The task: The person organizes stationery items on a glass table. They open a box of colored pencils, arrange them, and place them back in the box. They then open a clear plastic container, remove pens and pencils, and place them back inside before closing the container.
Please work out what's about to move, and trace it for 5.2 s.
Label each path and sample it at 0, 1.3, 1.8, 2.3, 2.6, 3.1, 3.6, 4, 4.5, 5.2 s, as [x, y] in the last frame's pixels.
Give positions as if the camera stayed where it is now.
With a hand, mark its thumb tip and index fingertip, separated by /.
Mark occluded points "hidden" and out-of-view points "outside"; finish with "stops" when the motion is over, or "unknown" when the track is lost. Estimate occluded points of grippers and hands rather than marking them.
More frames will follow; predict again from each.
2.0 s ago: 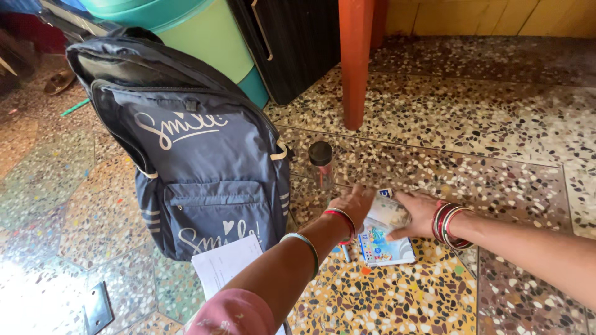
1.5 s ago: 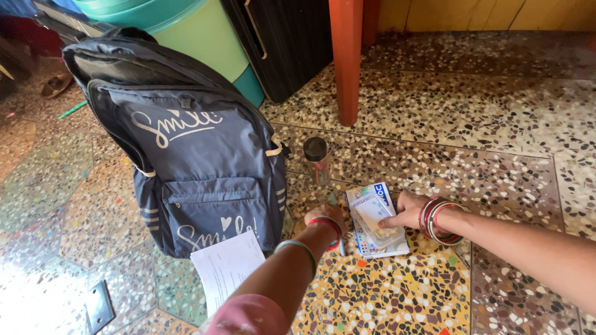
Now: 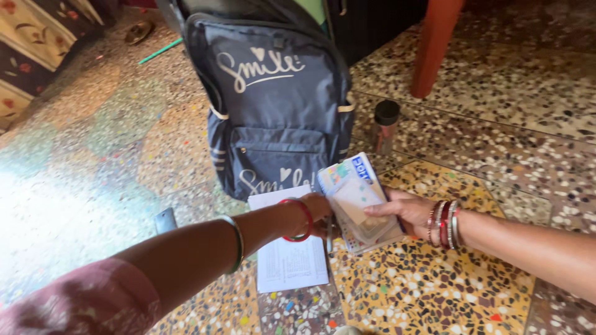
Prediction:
clear rectangular plastic case: [360, 208] [267, 249] [275, 255] stops
DOMS colored pencil box: [359, 203] [271, 245] [279, 262] stops
teal-capped gray pen: [330, 233] [268, 271] [263, 273] [258, 280] [258, 280] [258, 280] [258, 280] [258, 280] [258, 280] hidden
clear cylindrical plastic jar: [384, 136] [384, 136] [384, 136] [384, 136] [381, 140] [403, 158] [428, 178] [462, 187] [488, 175] [476, 192]
round black jar lid: [387, 113] [387, 113] [387, 113] [387, 113] [384, 117] [390, 135] [435, 126] [448, 146] [465, 169] [451, 189]
left hand: [335, 212]/[341, 215] [266, 264]/[267, 268] [252, 254]/[242, 254] [294, 198]/[286, 205] [327, 145]/[331, 149] [382, 148]/[381, 117] [446, 156]/[450, 113] [466, 142]/[444, 139] [484, 201]/[480, 152] [484, 176]/[466, 195]
right hand: [369, 211]/[356, 200] [284, 250]/[284, 214] [308, 235]/[302, 203] [354, 181]/[343, 169] [385, 123]/[379, 101] [388, 146]/[382, 117] [435, 129]/[433, 138] [437, 197]/[468, 194] [482, 215]/[487, 178] [489, 217]/[475, 172]

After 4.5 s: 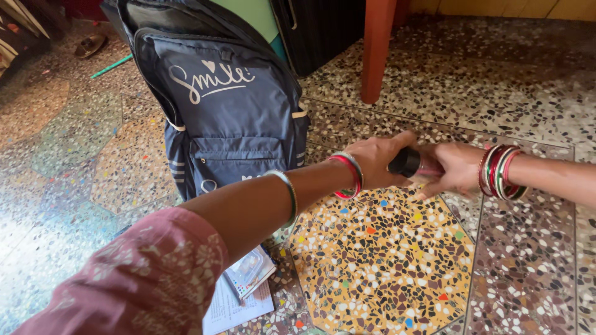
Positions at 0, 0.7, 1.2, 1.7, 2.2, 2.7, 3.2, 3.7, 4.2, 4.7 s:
clear cylindrical plastic jar: [428, 167] [423, 184] [450, 206] [451, 206] [457, 194] [480, 181] [479, 177] [485, 170] [488, 178] [483, 185]
round black jar lid: [405, 162] [400, 181] hidden hidden hidden [377, 208] stops
left hand: [419, 187]/[414, 146] [421, 167]/[410, 185] [378, 221]/[374, 192] [415, 225]/[422, 199] [425, 227]/[426, 197] [425, 210]/[425, 196] [417, 205]/[424, 195] [423, 183]/[428, 169] [447, 178]/[452, 160] [418, 218]/[424, 204]
right hand: [421, 200]/[424, 169] [429, 202]/[416, 165] [464, 234]/[452, 198] [475, 231]/[466, 207] [472, 214]/[460, 188] [504, 197]/[484, 167] [495, 189]/[482, 161] [498, 179]/[486, 154] [498, 187]/[489, 165] [486, 205]/[492, 181]

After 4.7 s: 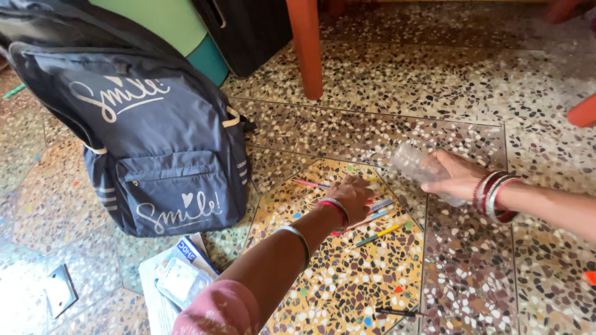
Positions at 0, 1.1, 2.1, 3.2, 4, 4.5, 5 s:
clear cylindrical plastic jar: [421, 169] [394, 164] [398, 164] [398, 164] [398, 164] [392, 164] [392, 165]
white eraser: hidden [366, 195] [366, 195] [338, 161] [401, 117] [400, 144] [400, 150]
left hand: [367, 211]/[372, 196] [367, 262]/[385, 236] [319, 218]/[318, 201] [338, 164]/[330, 168] [357, 146]/[358, 150] [391, 171]/[379, 147] [388, 177]/[381, 153]
right hand: [425, 189]/[429, 165] [389, 181]/[398, 154] [389, 212]/[380, 201] [382, 201]/[377, 195] [406, 118]/[402, 113] [404, 146]/[404, 140] [404, 153]/[407, 145]

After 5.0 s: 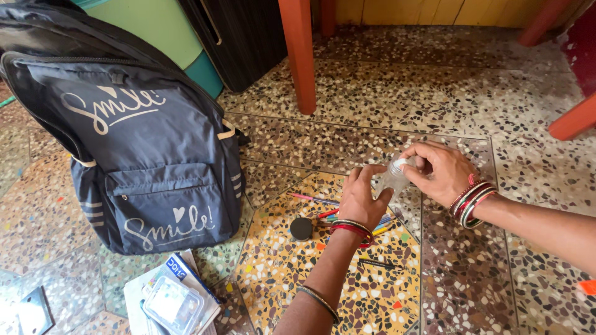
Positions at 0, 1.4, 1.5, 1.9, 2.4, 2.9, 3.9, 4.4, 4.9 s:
white eraser: [400, 166] [376, 187] [374, 189] [374, 189] [374, 189] [374, 189] [374, 189] [374, 189] hidden
gray pen with blue tip: [370, 230] [370, 230] [370, 230] [370, 230] [377, 231] [385, 232] [426, 127] [401, 161] hidden
short red pen: [328, 213] [345, 207] [346, 207] [338, 209] stops
left hand: [390, 192]/[381, 169] [351, 199]/[353, 192] [355, 202]/[358, 197] [362, 239]/[354, 224] [359, 232]/[355, 223] [374, 222]/[369, 210] [358, 185]/[359, 180] [355, 188]/[356, 185] [352, 191]/[354, 184]
right hand: [405, 168]/[407, 160] [376, 201]/[379, 195] [378, 212]/[381, 208] [396, 222]/[393, 217] [399, 221]/[395, 213] [386, 218]/[389, 214] [419, 109]/[421, 114] [398, 155]/[395, 148] [400, 161]/[394, 147]

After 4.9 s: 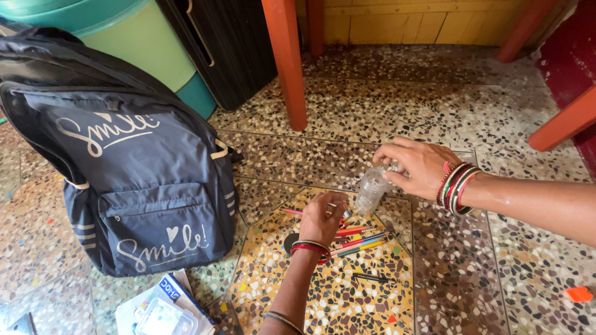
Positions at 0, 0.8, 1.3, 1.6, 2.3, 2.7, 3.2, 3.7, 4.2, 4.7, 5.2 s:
clear cylindrical plastic jar: [372, 191] [359, 200] [362, 195] [373, 187] [385, 216] [383, 209] [378, 185] stops
orange and green pencil: hidden hidden hidden hidden hidden hidden hidden [351, 229] [351, 229] [353, 235] [366, 222]
left hand: [343, 205]/[344, 199] [336, 195]/[334, 181] [331, 211]/[340, 209] [342, 220]/[344, 213] [343, 214]/[360, 189] [365, 201]/[393, 185] [326, 191]/[324, 188] [322, 205]/[325, 196] [338, 221]/[339, 219] [338, 236]/[339, 230] [352, 224]/[345, 221]
right hand: [386, 176]/[380, 162] [367, 224]/[358, 183] [368, 199]/[362, 170] [386, 186]/[387, 168] [404, 242]/[386, 210] [383, 232]/[377, 197] [372, 207]/[376, 181] [385, 220]/[390, 194] [369, 233]/[367, 228] [376, 235]/[372, 231] [386, 224]/[388, 224]

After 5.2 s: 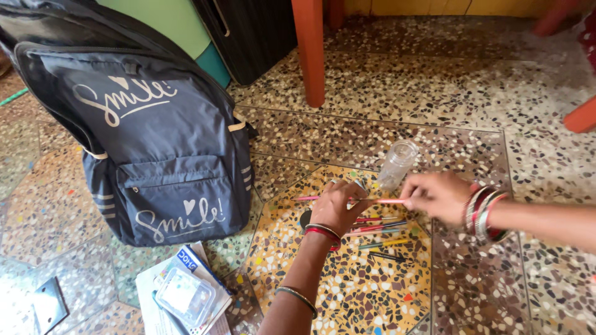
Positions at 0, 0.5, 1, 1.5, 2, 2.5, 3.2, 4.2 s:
orange and green pencil: [384, 201] [430, 121] [393, 166] [393, 166] [393, 166] [393, 166] hidden hidden
red colored pencil: [369, 220] [369, 220] [369, 220] [369, 220] [374, 218] [373, 216] [398, 131] [389, 168]
left hand: [370, 202]/[362, 199] [366, 166]/[361, 167] [361, 168]/[360, 169] [371, 190]/[369, 187] [364, 216]/[362, 210] [366, 221]/[365, 212] [369, 179]/[368, 170] [372, 194]/[370, 187]
right hand: [405, 202]/[407, 203] [452, 99]/[453, 96] [422, 128]/[422, 124] [396, 204]/[397, 203] [390, 219]/[389, 218] [393, 215]/[383, 203] [413, 115]/[413, 110] [392, 200]/[395, 194]

